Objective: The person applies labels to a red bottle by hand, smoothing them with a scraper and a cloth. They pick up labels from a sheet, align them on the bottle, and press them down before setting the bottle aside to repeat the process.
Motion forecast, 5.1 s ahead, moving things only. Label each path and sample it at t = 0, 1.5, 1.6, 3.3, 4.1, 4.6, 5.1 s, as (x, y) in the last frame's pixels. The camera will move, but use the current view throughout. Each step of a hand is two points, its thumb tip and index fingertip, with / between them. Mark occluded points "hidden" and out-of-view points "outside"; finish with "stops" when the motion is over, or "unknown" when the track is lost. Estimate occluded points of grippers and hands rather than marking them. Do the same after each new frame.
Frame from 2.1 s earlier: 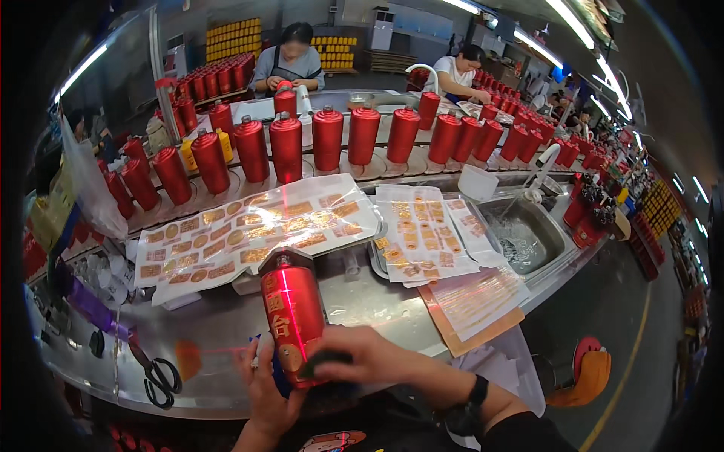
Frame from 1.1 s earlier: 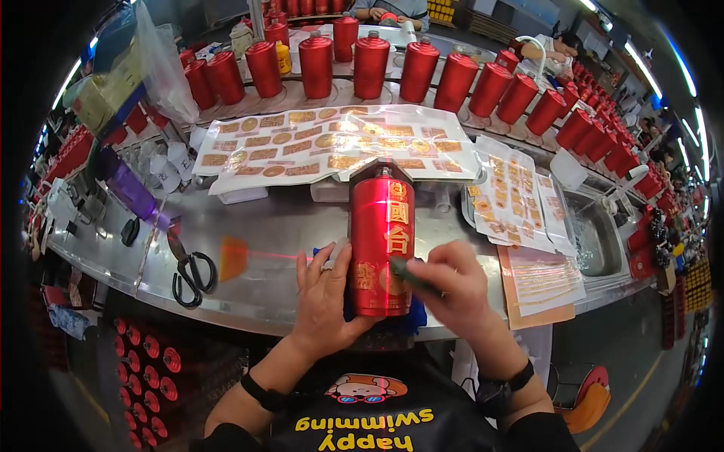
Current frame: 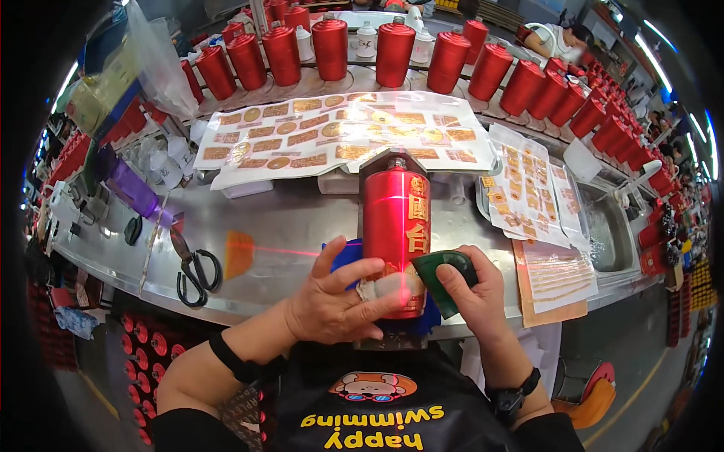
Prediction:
red bottle with gold labels: (396, 240) (399, 239) (399, 239) (396, 239) (380, 237) (394, 236) (397, 239)
dark green scraper: (446, 278) (448, 234) (438, 252) (433, 275) hidden hidden hidden
left hand: (383, 330)/(403, 297) (393, 310)/(360, 242) (393, 310)/(359, 241) (398, 315)/(362, 249) (369, 307)/(337, 245) (388, 309)/(354, 246) (391, 313)/(354, 250)
right hand: (439, 268)/(441, 265) (419, 264)/(426, 251) (419, 266)/(426, 253) (428, 265)/(434, 256) (556, 312)/(557, 296) (551, 317)/(555, 307) (552, 311)/(556, 311)

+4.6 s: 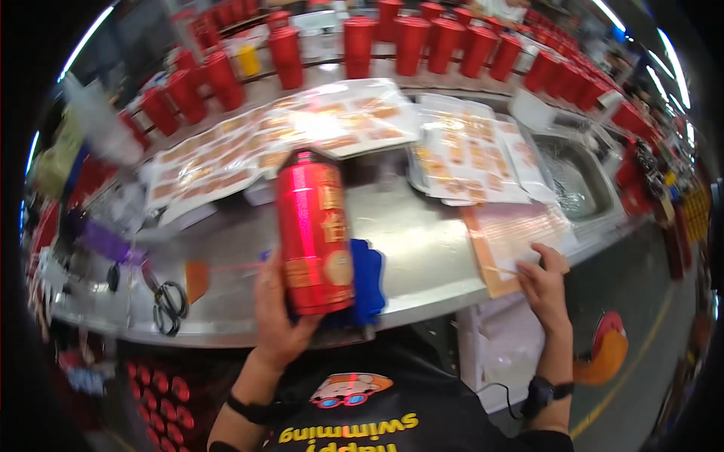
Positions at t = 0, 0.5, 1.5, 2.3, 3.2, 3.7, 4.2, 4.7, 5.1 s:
red bottle with gold labels: (315, 234) (310, 237) (299, 239) (306, 239) (309, 234) stops
thin gold strip label: hidden hidden (412, 286) (333, 311) (343, 304) (345, 304) (346, 305) (348, 306) (360, 304)
left hand: (325, 308)/(278, 253) (327, 312)/(270, 257) (303, 322)/(275, 276) (308, 315)/(304, 309) (312, 304)/(291, 294) (315, 305)/(291, 291) (312, 306)/(291, 287) (320, 336)/(316, 331) (332, 336)/(340, 338)
right hand: (524, 279)/(525, 268) (523, 273)/(528, 272) (435, 284)/(434, 285) (357, 308)/(367, 300) (373, 296)/(391, 291) (375, 296)/(394, 293) (378, 294)/(393, 294) (378, 316)/(391, 302) (382, 311)/(394, 300)

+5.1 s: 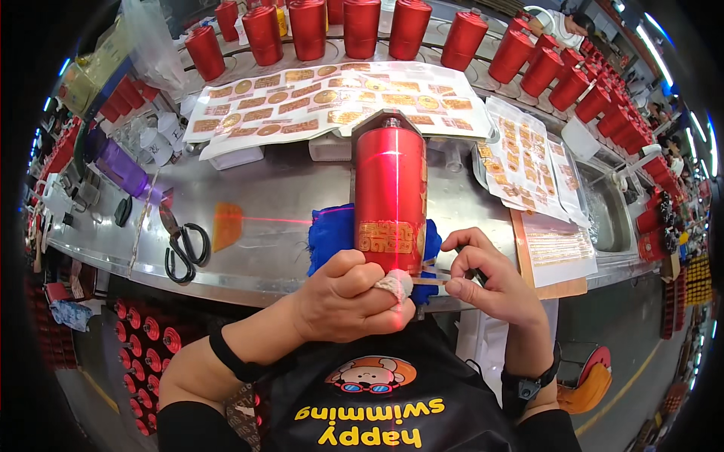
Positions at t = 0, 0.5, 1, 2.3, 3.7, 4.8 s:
dark green scraper: (476, 275) (471, 272) hidden (467, 268) (462, 269) hidden
thin gold strip label: (425, 281) (419, 279) (425, 279) (413, 278) (418, 277) (403, 278)
left hand: (386, 308)/(402, 311) (387, 307)/(395, 305) (387, 307)/(401, 306) (373, 305)/(386, 302) (388, 304)/(405, 304) (374, 307)/(389, 307)
right hand: (447, 292)/(456, 284) (443, 287)/(453, 281) (449, 275)/(458, 284) (441, 284)/(453, 280) (438, 278)/(442, 278) (424, 282)/(429, 274)

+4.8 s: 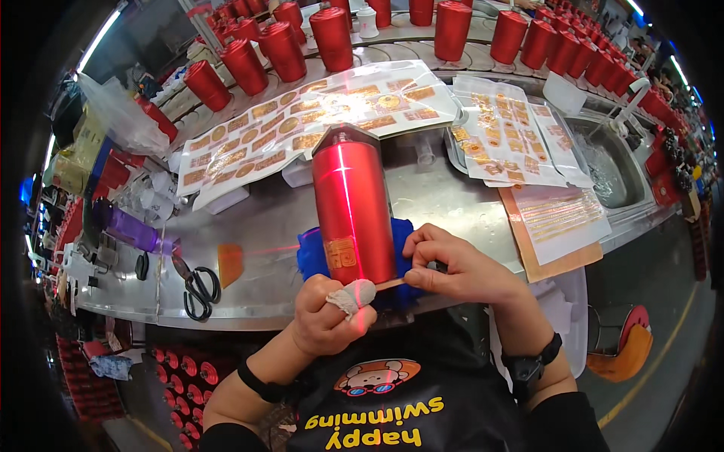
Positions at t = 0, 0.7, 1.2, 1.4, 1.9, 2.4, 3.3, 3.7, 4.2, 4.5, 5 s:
dark green scraper: hidden hidden hidden hidden hidden (430, 293) (421, 297) (429, 295) (437, 293) (447, 284) (370, 270)
thin gold strip label: (388, 284) (397, 281) (389, 283) (395, 281) (369, 287) (380, 286) (352, 290) (351, 291) (384, 283) hidden hidden
left hand: (367, 315)/(377, 314) (374, 312)/(391, 311) (371, 313)/(382, 314) (371, 313)/(384, 313) (359, 294)/(327, 254) (370, 280)/(327, 229) (369, 280)/(327, 228) (368, 280)/(327, 229) (364, 305)/(373, 304) (388, 306)/(402, 294) (333, 259)/(344, 228)
right hand: (408, 284)/(416, 275) (409, 284)/(422, 280) (404, 286)/(416, 280) (406, 284)/(418, 279) (409, 290)/(414, 279) (430, 277)/(410, 257) (420, 286)/(398, 267) unknown

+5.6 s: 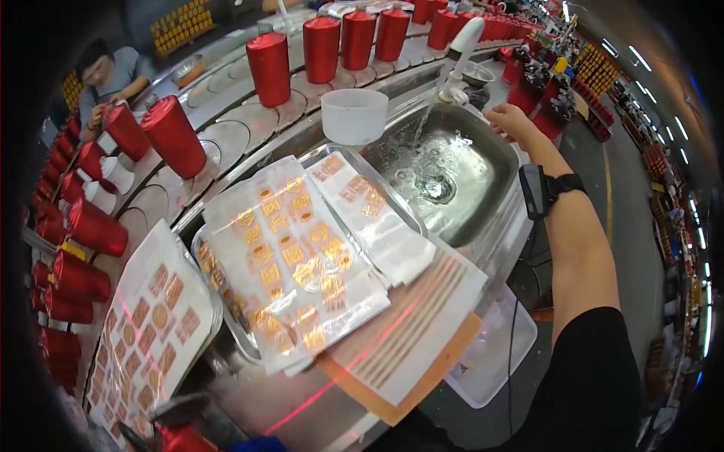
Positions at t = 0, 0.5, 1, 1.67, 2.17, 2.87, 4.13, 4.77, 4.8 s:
red bottle with gold labels: (184, 438) (184, 438) (184, 438) (184, 438) (184, 438) (201, 447) (202, 445) stops
white tap handle: (456, 96) (443, 87) (440, 88) (513, 162) hidden hidden hidden hidden hidden
right hand: (479, 110)/(485, 115) (434, 96)/(444, 100) (442, 89)/(440, 100) (318, 316)/(288, 265) outside outside outside outside outside

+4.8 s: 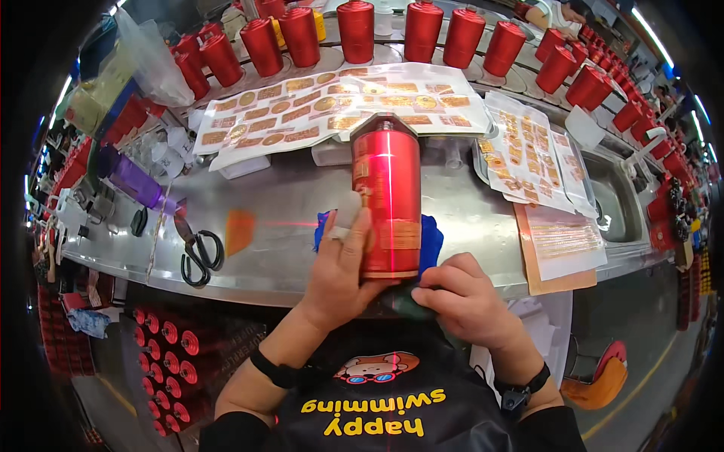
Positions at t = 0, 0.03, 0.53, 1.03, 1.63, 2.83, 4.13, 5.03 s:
dark green scraper: (409, 301) (417, 301) (421, 279) (405, 293) (411, 295) hidden hidden hidden
left hand: (398, 276)/(370, 208) (395, 277)/(361, 209) (391, 278)/(358, 211) (395, 275)/(367, 203) (391, 276)/(366, 215) (394, 288)/(360, 218) (387, 228)/(344, 162) (391, 204)/(356, 157)
right hand: (434, 305)/(423, 296) (435, 305)/(424, 296) (436, 281)/(421, 264) (426, 298)/(418, 290) (425, 299)/(422, 294) (474, 103)/(465, 98) (402, 181)/(410, 169) (509, 134)/(516, 133)

